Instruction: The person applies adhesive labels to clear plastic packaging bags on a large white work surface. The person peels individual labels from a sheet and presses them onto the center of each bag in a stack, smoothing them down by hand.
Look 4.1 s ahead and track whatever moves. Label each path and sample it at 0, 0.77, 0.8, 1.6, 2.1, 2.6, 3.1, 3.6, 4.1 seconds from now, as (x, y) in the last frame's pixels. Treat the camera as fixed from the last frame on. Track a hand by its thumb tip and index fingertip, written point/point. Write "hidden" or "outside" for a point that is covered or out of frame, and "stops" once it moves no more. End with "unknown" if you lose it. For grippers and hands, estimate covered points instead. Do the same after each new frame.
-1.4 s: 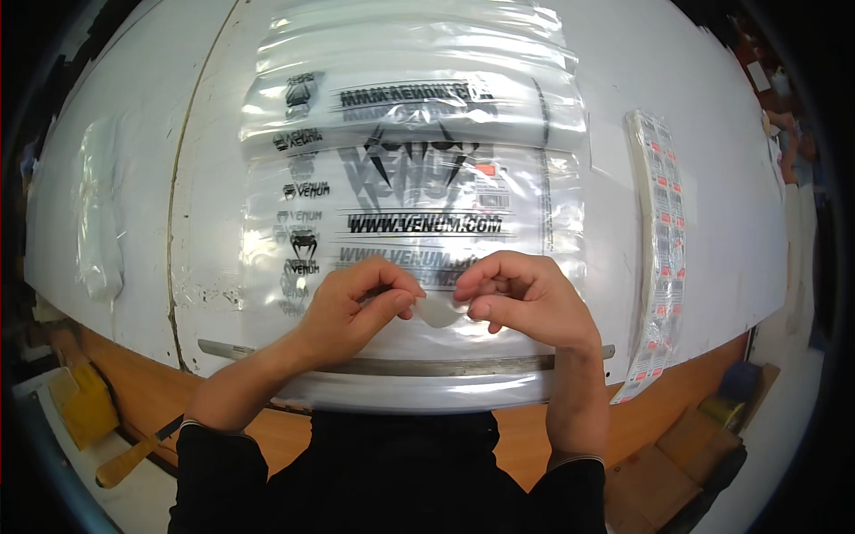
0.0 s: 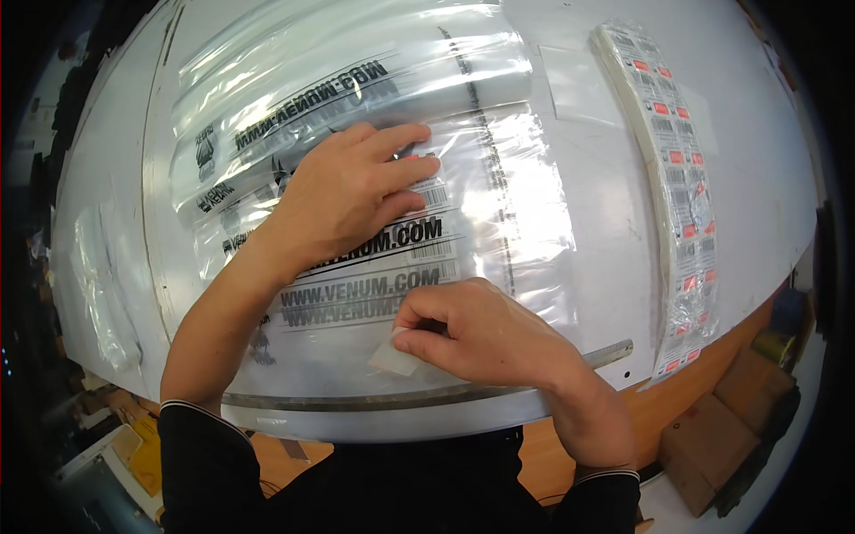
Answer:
white barcode label with red corner: (395, 355) (391, 358) (390, 357) (400, 280) (373, 225) (405, 162) (418, 174) (423, 170) (427, 182)
left hand: (405, 201)/(428, 164) (426, 193)/(422, 163) (422, 195)/(421, 164) (386, 258)/(399, 235) (356, 224)/(358, 177) (407, 181)/(416, 118) (416, 196)/(434, 130) (421, 185)/(438, 124) (428, 196)/(445, 135)
right hand: (401, 337)/(409, 330) (398, 340)/(406, 331) (398, 340)/(405, 330) (420, 296)/(412, 278) (428, 270)/(431, 227) (473, 247)/(457, 225) (475, 263)/(458, 225) stops

